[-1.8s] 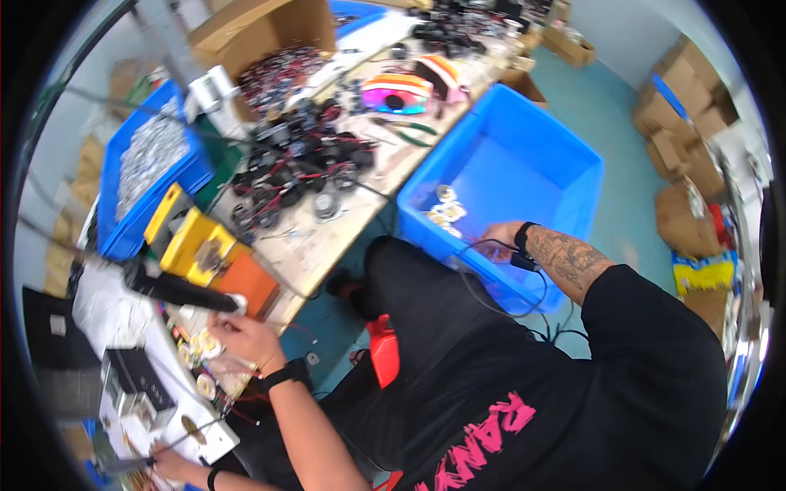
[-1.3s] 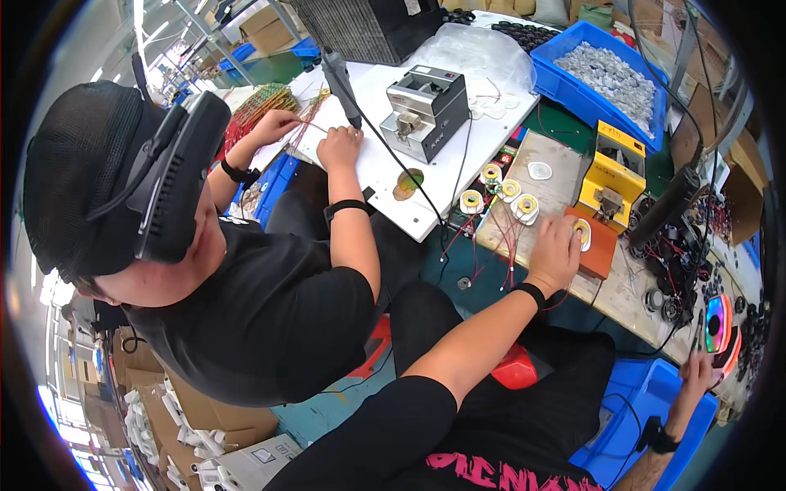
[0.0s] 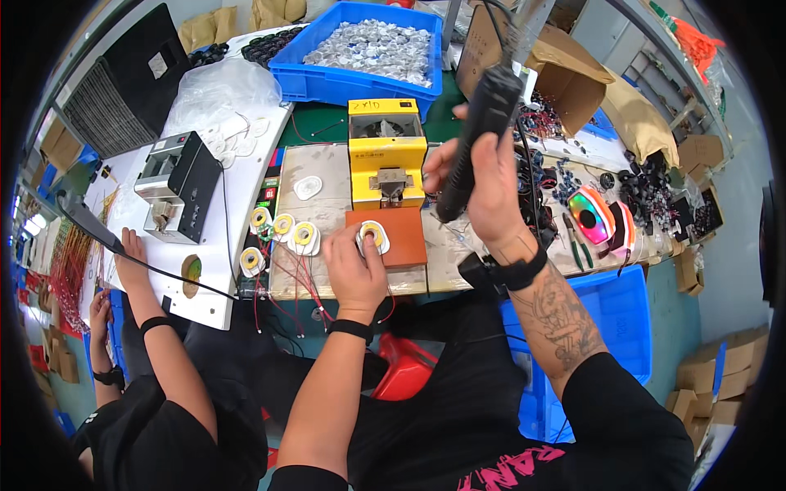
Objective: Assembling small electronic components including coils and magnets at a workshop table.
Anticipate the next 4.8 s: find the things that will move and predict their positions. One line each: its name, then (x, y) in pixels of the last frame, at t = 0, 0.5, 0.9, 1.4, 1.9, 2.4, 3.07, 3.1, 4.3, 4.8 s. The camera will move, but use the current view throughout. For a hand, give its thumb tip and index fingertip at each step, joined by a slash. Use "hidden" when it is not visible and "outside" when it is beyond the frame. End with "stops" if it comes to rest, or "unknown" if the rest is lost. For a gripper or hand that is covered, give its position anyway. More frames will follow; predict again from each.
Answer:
black electric screwdriver: (476, 141) (383, 120) (391, 112) (399, 119) (397, 130) (376, 149) (368, 150) (368, 150) (368, 152) (412, 118)
right hand: (484, 128)/(460, 115) (407, 108)/(377, 122) (432, 72)/(387, 117) (431, 129)/(390, 124) (437, 130)/(394, 135) (419, 164)/(376, 158) (409, 166)/(373, 159) (409, 166)/(373, 159) (389, 161)/(370, 171) (477, 114)/(413, 106)

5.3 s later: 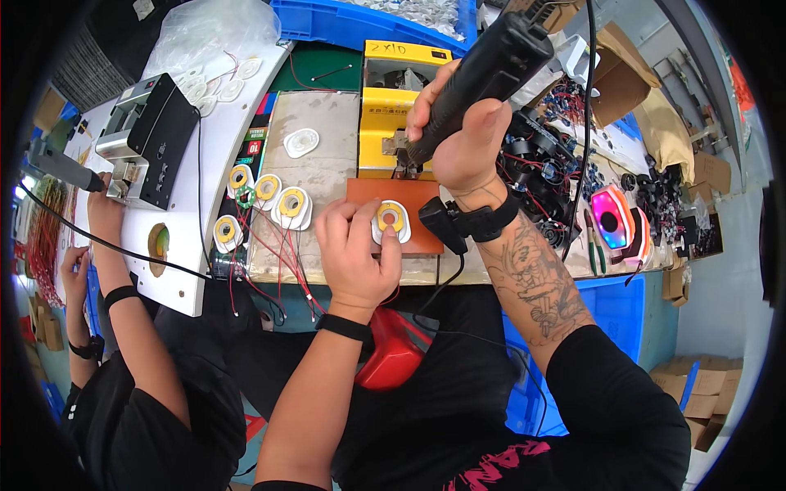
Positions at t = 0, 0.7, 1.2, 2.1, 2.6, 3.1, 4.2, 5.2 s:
black electric screwdriver: (476, 88) (460, 82) (497, 110) (470, 151) (569, 150) (546, 181) (299, 148) (299, 148)
white wired part with yellow coil: (391, 221) (393, 221) (395, 218) (396, 215) (423, 223) (418, 223) (599, 330) hidden
left hand: (387, 229)/(379, 204) (390, 230)/(378, 206) (381, 224)/(380, 203) (382, 223)/(379, 204) (376, 220)/(381, 204) (421, 247)/(403, 209) (423, 390)/(419, 361) (121, 236)/(114, 230)
right hand: (502, 114)/(434, 82) (493, 86)/(427, 77) (556, 137)/(444, 100) (495, 208)/(417, 157) (629, 188)/(529, 130) (527, 258)/(533, 212) (602, 335)/(594, 334) unknown

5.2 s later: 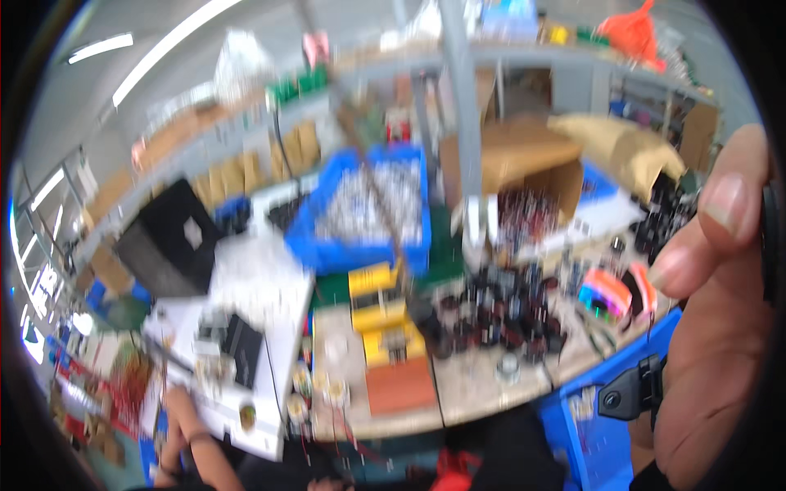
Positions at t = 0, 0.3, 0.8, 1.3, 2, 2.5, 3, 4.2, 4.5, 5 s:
black electric screwdriver: (426, 323) (426, 323) (426, 323) (426, 323) (426, 323) (426, 323) (426, 323) (366, 354) (284, 326) (296, 318)
white wired part with yellow coil: (334, 392) (334, 392) (334, 392) (334, 392) (334, 392) (334, 392) (334, 392) (340, 388) (379, 389) (402, 386)
left hand: (219, 399)/(213, 394) (197, 404)/(194, 402) (334, 478)/(329, 481) (309, 415)/(320, 405) (334, 326)/(357, 312) (350, 343)/(358, 331) (403, 378)/(391, 364) (348, 399)/(338, 389) (383, 404)/(374, 389) (408, 403)/(404, 386)

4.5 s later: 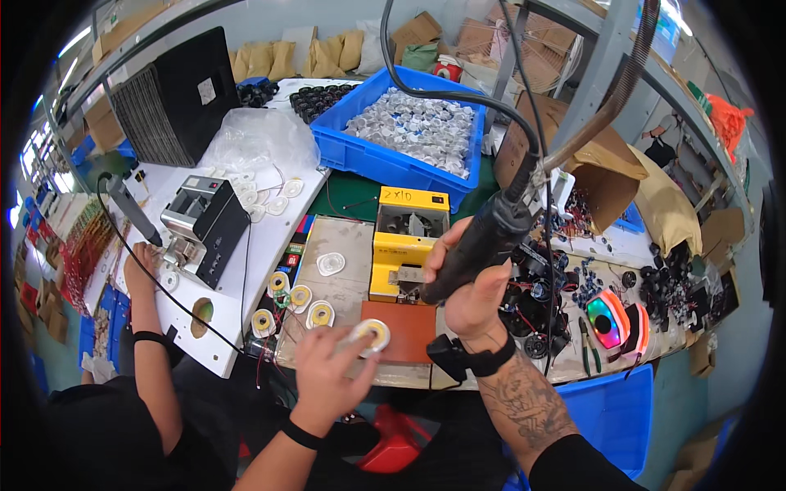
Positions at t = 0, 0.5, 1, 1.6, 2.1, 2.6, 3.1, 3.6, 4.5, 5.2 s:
black electric screwdriver: (476, 249) (403, 238) (397, 244) (412, 267) (399, 244) (411, 261) (381, 279) (371, 290) (618, 322) (547, 357)
white wired part with yellow coil: (371, 335) (395, 338) (395, 338) (396, 338) (395, 339) (395, 336) (393, 339) (390, 344) (378, 330) (326, 379)
left hand: (367, 354)/(365, 334) (393, 358)/(396, 338) (392, 358)/(397, 337) (394, 359)/(398, 337) (393, 356)/(386, 328) (393, 356)/(381, 324) (395, 358)/(380, 328) (395, 357)/(381, 327) (390, 364)/(384, 361) (360, 400)/(333, 371)
right hand: (508, 279)/(448, 237) (476, 274)/(425, 243) (487, 291)/(426, 265) (480, 320)/(431, 285) (469, 262)/(419, 241) (499, 290)/(424, 256) (455, 311)/(397, 280) (430, 328)/(387, 294) (632, 329)/(573, 298) (430, 373)/(475, 336)

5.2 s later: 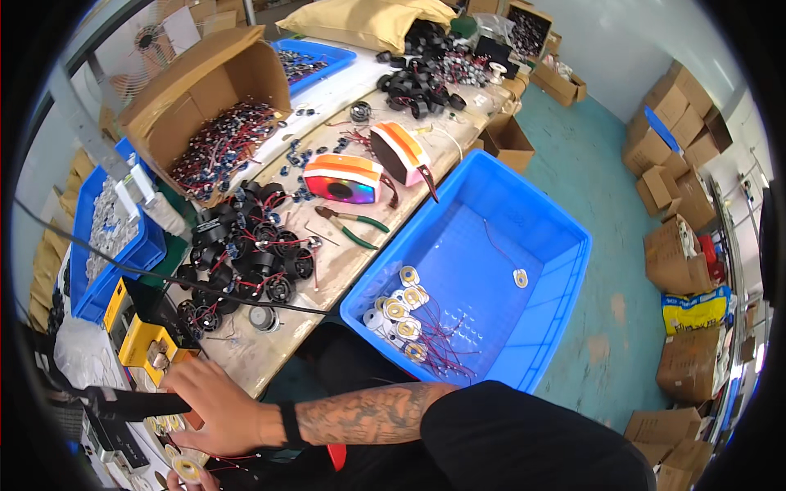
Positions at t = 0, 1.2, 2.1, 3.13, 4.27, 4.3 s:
black electric screwdriver: (135, 404) (138, 383) (138, 383) (138, 383) (87, 390) (88, 390)
white wired part with yellow coil: (521, 279) (521, 279) (436, 247) hidden hidden hidden
left hand: (198, 468)/(176, 463) outside outside (229, 478)/(225, 475) (192, 426)/(180, 424) (192, 426)/(180, 424)
right hand: (186, 425)/(169, 382) (435, 286)/(440, 280) (444, 258)/(442, 268) (257, 369)/(257, 339) (107, 371)/(119, 350) (110, 372)/(121, 351)

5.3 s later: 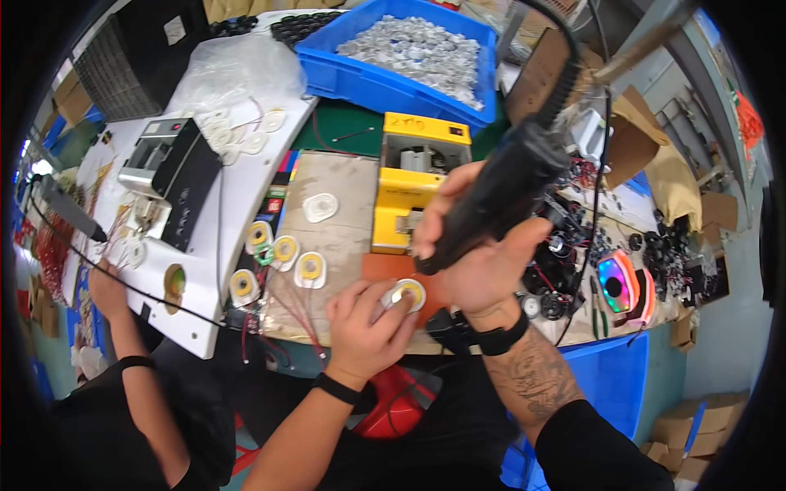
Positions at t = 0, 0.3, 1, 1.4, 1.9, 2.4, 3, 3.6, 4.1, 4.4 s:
black electric screwdriver: (494, 196) (500, 217) (505, 235) (529, 204) (508, 222) (519, 229) (525, 189) (507, 189) (525, 202) (526, 224)
right hand: (562, 232)/(444, 186) (556, 258)/(452, 214) (555, 283)/(463, 231) (591, 253)/(475, 202) (566, 267)/(462, 224) (580, 276)/(477, 228) (591, 235)/(483, 184) (562, 237)/(468, 184) (591, 249)/(481, 200) (589, 276)/(484, 221)

